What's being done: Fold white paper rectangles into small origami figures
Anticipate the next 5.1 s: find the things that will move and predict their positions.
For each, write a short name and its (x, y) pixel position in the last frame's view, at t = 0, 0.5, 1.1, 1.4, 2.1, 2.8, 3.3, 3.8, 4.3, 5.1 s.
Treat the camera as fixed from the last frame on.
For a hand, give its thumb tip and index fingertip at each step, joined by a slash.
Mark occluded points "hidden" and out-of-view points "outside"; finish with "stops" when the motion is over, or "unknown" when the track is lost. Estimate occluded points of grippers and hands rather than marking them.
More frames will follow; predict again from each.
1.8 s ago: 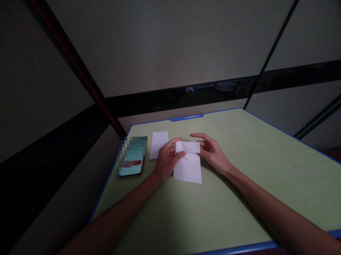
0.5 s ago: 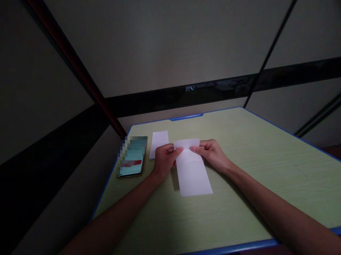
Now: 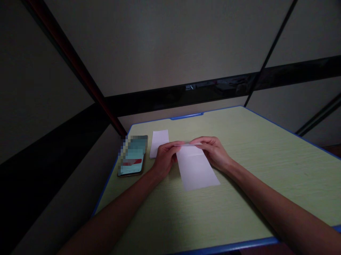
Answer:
white origami paper sheet: (196, 166) (192, 154) (195, 158) (194, 159) (195, 155) (195, 156) (196, 157) (195, 157) (197, 157) (194, 159)
left hand: (181, 148)/(183, 145) (174, 147)/(181, 144) (182, 152)/(185, 140) (184, 151)/(186, 149) (186, 148)/(188, 147) (186, 149)/(186, 152) (186, 150)/(188, 150) (185, 149)/(186, 151) (187, 151)/(187, 152) (182, 144)/(184, 151)
right hand: (195, 146)/(192, 146) (197, 143)/(199, 135) (192, 144)/(196, 148) (191, 146)/(196, 150) (193, 145)/(197, 149) (195, 143)/(197, 144) (194, 142)/(196, 144) (194, 144)/(198, 145) (192, 145)/(195, 141) (190, 148)/(194, 150)

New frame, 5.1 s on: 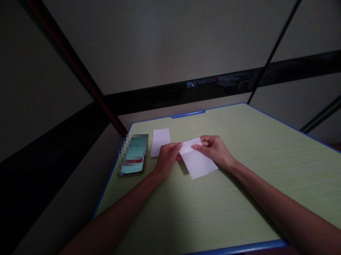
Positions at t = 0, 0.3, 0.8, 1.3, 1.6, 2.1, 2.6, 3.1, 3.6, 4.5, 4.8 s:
white origami paper sheet: (197, 158) (195, 159) (194, 160) (198, 163) (198, 160) (197, 162) (192, 159) (196, 163) (198, 159) (202, 166) (203, 180)
left hand: (184, 143)/(186, 150) (183, 144)/(182, 154) (184, 146)/(180, 157) (187, 149)/(183, 158) (187, 148)/(180, 159) (187, 147)/(185, 155) (184, 145)/(182, 153) (185, 146)/(181, 157) (189, 150)/(186, 152) (190, 150)/(188, 157) (192, 155)/(186, 164)
right hand: (192, 147)/(196, 148) (191, 148)/(196, 149) (190, 149)/(196, 148) (191, 150)/(193, 148) (194, 145)/(195, 149) (194, 143)/(195, 151) (191, 154)/(190, 150) (189, 156)/(191, 152) (192, 151)/(194, 148) (193, 142)/(202, 152) (188, 152)/(198, 162)

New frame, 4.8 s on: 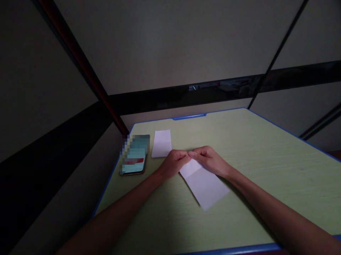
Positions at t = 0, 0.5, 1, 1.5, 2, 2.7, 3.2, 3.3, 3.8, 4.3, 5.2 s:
white origami paper sheet: (203, 182) (206, 168) (203, 173) (192, 155) (185, 132) (191, 147) (190, 151) (189, 153) (192, 150) (192, 154) (195, 155)
left hand: (193, 157)/(187, 165) (183, 153)/(185, 159) (191, 151)/(186, 163) (180, 145)/(178, 157) (184, 145)/(182, 141) (193, 154)/(192, 158) (187, 148)/(187, 156) (186, 147)/(185, 153) (185, 148)/(182, 155) (180, 151)/(184, 151) (195, 158)/(191, 146)
right hand: (189, 154)/(198, 164) (201, 140)/(208, 151) (195, 145)/(205, 157) (213, 131)/(213, 141) (198, 142)/(203, 131) (191, 152)/(191, 149) (192, 150)/(193, 152) (191, 152)/(192, 154) (196, 147)/(191, 147) (198, 150)/(195, 150) (195, 147)/(193, 151)

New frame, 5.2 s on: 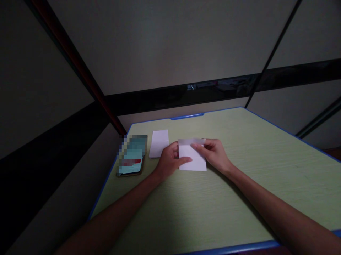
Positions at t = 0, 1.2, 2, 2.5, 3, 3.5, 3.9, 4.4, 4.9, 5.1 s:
white origami paper sheet: (192, 154) (189, 152) (189, 162) (187, 157) (190, 157) (192, 158) (190, 160) (192, 162) (195, 168) (196, 174)
left hand: (192, 158)/(188, 145) (173, 151)/(181, 152) (187, 154)/(185, 155) (184, 151)/(182, 155) (188, 155)/(182, 146) (184, 150)/(182, 151) (184, 150)/(182, 151) (184, 152)/(183, 153) (188, 157)/(187, 157) (190, 158)/(185, 166)
right hand: (192, 147)/(190, 151) (195, 147)/(192, 138) (189, 154)/(191, 156) (187, 154)/(189, 147) (190, 149)/(192, 145) (191, 151)/(192, 147) (188, 154)/(189, 150) (188, 153)/(190, 152) (189, 160)/(192, 152) (189, 166)/(191, 154)

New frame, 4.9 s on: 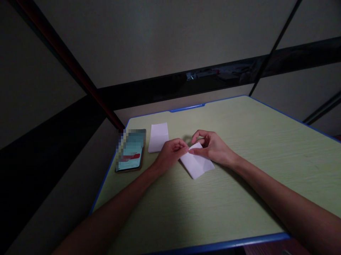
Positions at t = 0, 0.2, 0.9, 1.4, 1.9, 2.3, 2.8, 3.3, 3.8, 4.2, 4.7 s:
white origami paper sheet: (197, 161) (198, 168) (191, 145) (187, 140) (184, 137) (184, 137) (185, 138) (187, 139) (184, 142) stops
left hand: (189, 150)/(187, 150) (191, 151)/(186, 160) (181, 140)/(178, 148) (185, 141)/(182, 147) (181, 138)/(181, 142) (181, 138)/(180, 143) (181, 138)/(180, 144) (185, 141)/(184, 144) (188, 143)/(188, 146) stops
right hand: (190, 153)/(193, 144) (190, 159)/(192, 147) (189, 147)/(197, 135) (192, 142)/(202, 131) (193, 137)/(197, 139) (193, 138)/(198, 139) (194, 138)/(200, 140) (192, 138)/(202, 141) (190, 140)/(200, 144) (191, 140)/(200, 144) (187, 144)/(198, 136)

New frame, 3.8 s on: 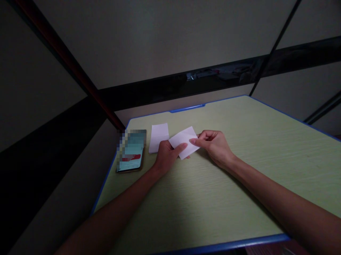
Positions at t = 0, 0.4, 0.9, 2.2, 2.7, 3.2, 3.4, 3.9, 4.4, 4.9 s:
left hand: (188, 144)/(188, 147) (188, 144)/(188, 146) (186, 143)/(187, 148) (184, 140)/(184, 142) (184, 140)/(185, 141) (187, 142)/(186, 143) (187, 142)/(187, 143) (189, 143)/(188, 143) (188, 142)/(190, 143) (188, 142)/(192, 144)
right hand: (191, 140)/(201, 144) (191, 141)/(200, 144) (188, 145)/(198, 136) (188, 141)/(190, 142) (189, 140)/(193, 139) (194, 137)/(198, 132) (192, 138)/(195, 136) (193, 136)/(195, 138) (194, 136)/(197, 138) (191, 141)/(202, 135)

